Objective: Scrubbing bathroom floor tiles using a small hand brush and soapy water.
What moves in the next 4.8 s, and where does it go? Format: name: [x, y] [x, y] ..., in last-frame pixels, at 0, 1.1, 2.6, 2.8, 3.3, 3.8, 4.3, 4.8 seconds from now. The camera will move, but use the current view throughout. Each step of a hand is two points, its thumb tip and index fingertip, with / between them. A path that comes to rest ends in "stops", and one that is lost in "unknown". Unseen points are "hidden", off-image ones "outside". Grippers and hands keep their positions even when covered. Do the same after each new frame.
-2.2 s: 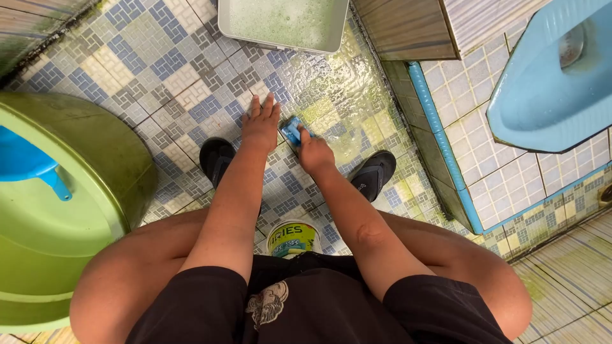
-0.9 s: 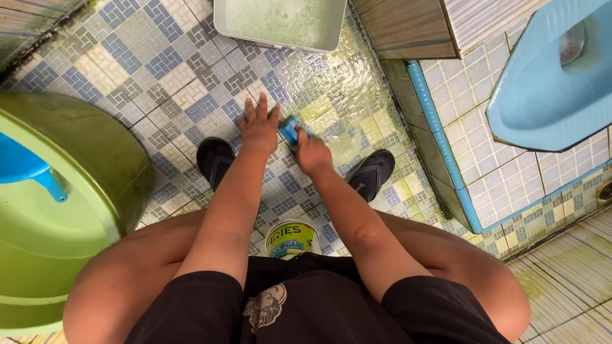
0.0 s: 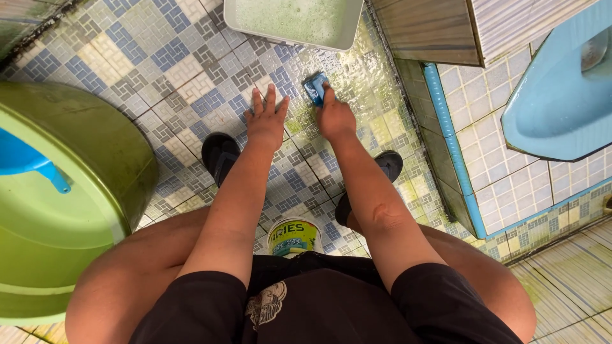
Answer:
small blue scrub brush: [317, 89] [294, 91] [298, 140] [292, 131] [276, 97] [294, 135] [289, 99] [289, 101]
left hand: [272, 127]/[286, 98] [272, 132]/[274, 105] [264, 134]/[274, 108] [259, 134]/[270, 107] [260, 138]/[273, 110] [261, 138]/[273, 110] [264, 143]/[271, 107] [270, 143]/[273, 108]
right hand: [316, 107]/[326, 86] [298, 110]/[305, 87] [301, 155]/[307, 134] [296, 147]/[302, 127] [279, 116]/[286, 92] [298, 150]/[303, 130] [292, 117]/[301, 95] [288, 119]/[299, 98]

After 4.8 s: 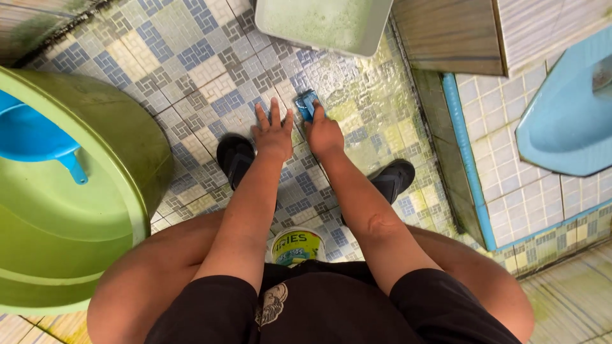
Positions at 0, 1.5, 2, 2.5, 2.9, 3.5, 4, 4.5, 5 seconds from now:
small blue scrub brush: [307, 105] [314, 131] [353, 86] [346, 98] [314, 125] [361, 86] [321, 130] [326, 82] [319, 128]
left hand: [283, 146]/[289, 112] [290, 135]/[300, 103] [290, 131]/[306, 102] [295, 147]/[303, 104] [287, 139]/[298, 106] [295, 133]/[299, 103] [296, 138]/[301, 108] [299, 143]/[302, 109] [299, 140]/[299, 104]
right hand: [305, 123]/[317, 103] [314, 147]/[323, 129] [347, 102]/[362, 87] [343, 115]/[357, 98] [313, 143]/[320, 122] [354, 102]/[371, 86] [322, 146]/[328, 127] [326, 99]/[336, 79] [320, 144]/[328, 126]

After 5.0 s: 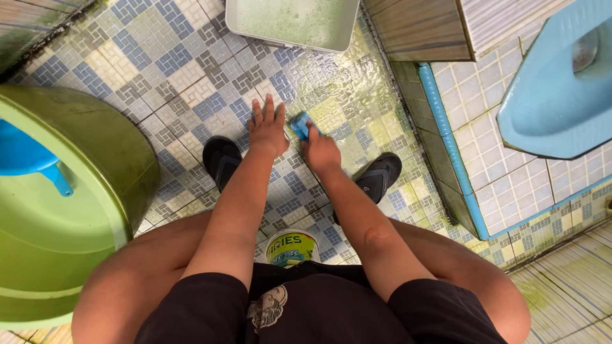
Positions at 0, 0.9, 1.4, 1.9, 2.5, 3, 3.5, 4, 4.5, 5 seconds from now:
small blue scrub brush: [301, 126] [298, 86] [298, 141] [281, 93] [294, 140] [278, 107] [286, 116] [296, 137] [276, 85] [298, 148]
left hand: [284, 140]/[281, 104] [274, 136]/[281, 106] [268, 140]/[274, 112] [265, 140]/[270, 109] [265, 144]/[272, 116] [267, 138]/[264, 107] [272, 146]/[267, 111] [272, 148]/[271, 118] stops
right hand: [302, 142]/[310, 123] [298, 102]/[307, 81] [302, 154]/[308, 135] [283, 110]/[290, 89] [297, 155]/[302, 135] [282, 123]/[287, 102] [287, 132]/[293, 113] [300, 151]/[306, 133] [279, 102]/[285, 81] [301, 162]/[307, 144]

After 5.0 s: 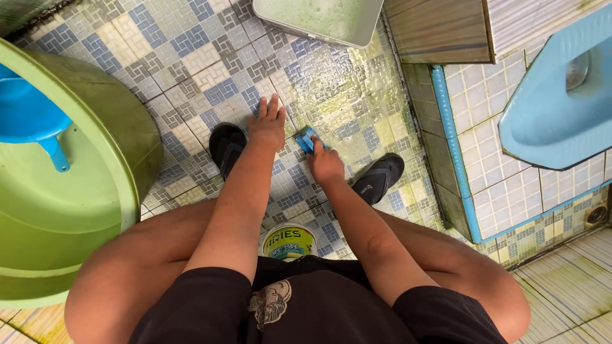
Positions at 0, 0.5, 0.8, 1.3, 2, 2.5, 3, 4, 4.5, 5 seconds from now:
small blue scrub brush: [307, 140] [288, 98] [287, 93] [308, 145] [293, 79] [314, 136] [294, 105] [301, 126] [292, 93] [308, 142]
right hand: [309, 155]/[316, 138] [290, 113]/[298, 95] [289, 108]/[298, 87] [310, 159]/[316, 142] [292, 96]/[302, 76] [316, 150]/[324, 133] [294, 119]/[303, 101] [305, 142]/[311, 124] [292, 110]/[300, 92] [309, 157]/[316, 139]

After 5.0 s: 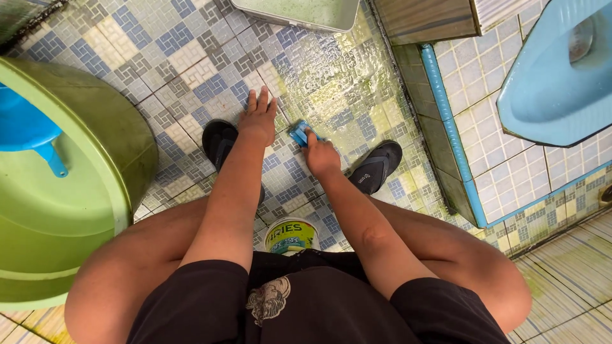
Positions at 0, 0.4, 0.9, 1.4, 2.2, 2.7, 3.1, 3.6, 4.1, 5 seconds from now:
small blue scrub brush: [301, 134] [279, 87] [291, 109] [299, 126] [294, 121] [284, 106] [268, 76] [298, 137] [272, 67] [300, 113]
right hand: [303, 149]/[309, 131] [281, 104]/[288, 84] [292, 125]/[299, 107] [301, 141]/[308, 122] [296, 137]/[304, 118] [287, 121]/[295, 103] [270, 94]/[277, 73] [298, 150]/[307, 132] [273, 84]/[282, 63] [300, 128]/[309, 109]

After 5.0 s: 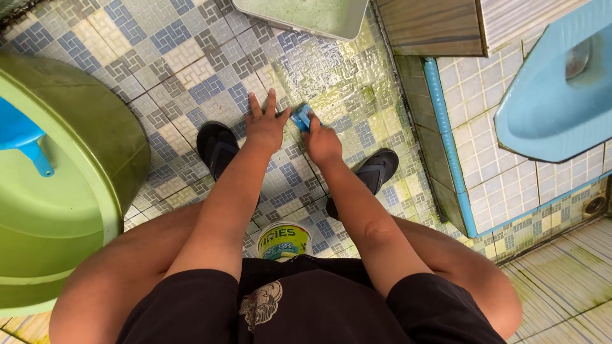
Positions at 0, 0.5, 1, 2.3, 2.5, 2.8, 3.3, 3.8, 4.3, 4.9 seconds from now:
small blue scrub brush: [303, 118] [305, 71] [305, 135] [311, 122] [325, 100] [346, 67] [312, 120] [344, 83] [336, 97] [323, 89]
left hand: [271, 131]/[287, 110] [267, 135]/[287, 110] [279, 130]/[292, 104] [286, 129]/[298, 103] [289, 121]/[302, 93] [292, 125]/[303, 93] [289, 137]/[295, 108] [290, 132]/[297, 98] [293, 132]/[298, 101] [295, 130]/[297, 101]
right hand: [303, 133]/[312, 114] [304, 87]/[315, 67] [305, 149]/[313, 131] [309, 137]/[320, 121] [320, 115]/[333, 100] [340, 82]/[355, 67] [309, 135]/[319, 118] [337, 98]/[350, 85] [333, 113]/[344, 97] [323, 106]/[333, 86]

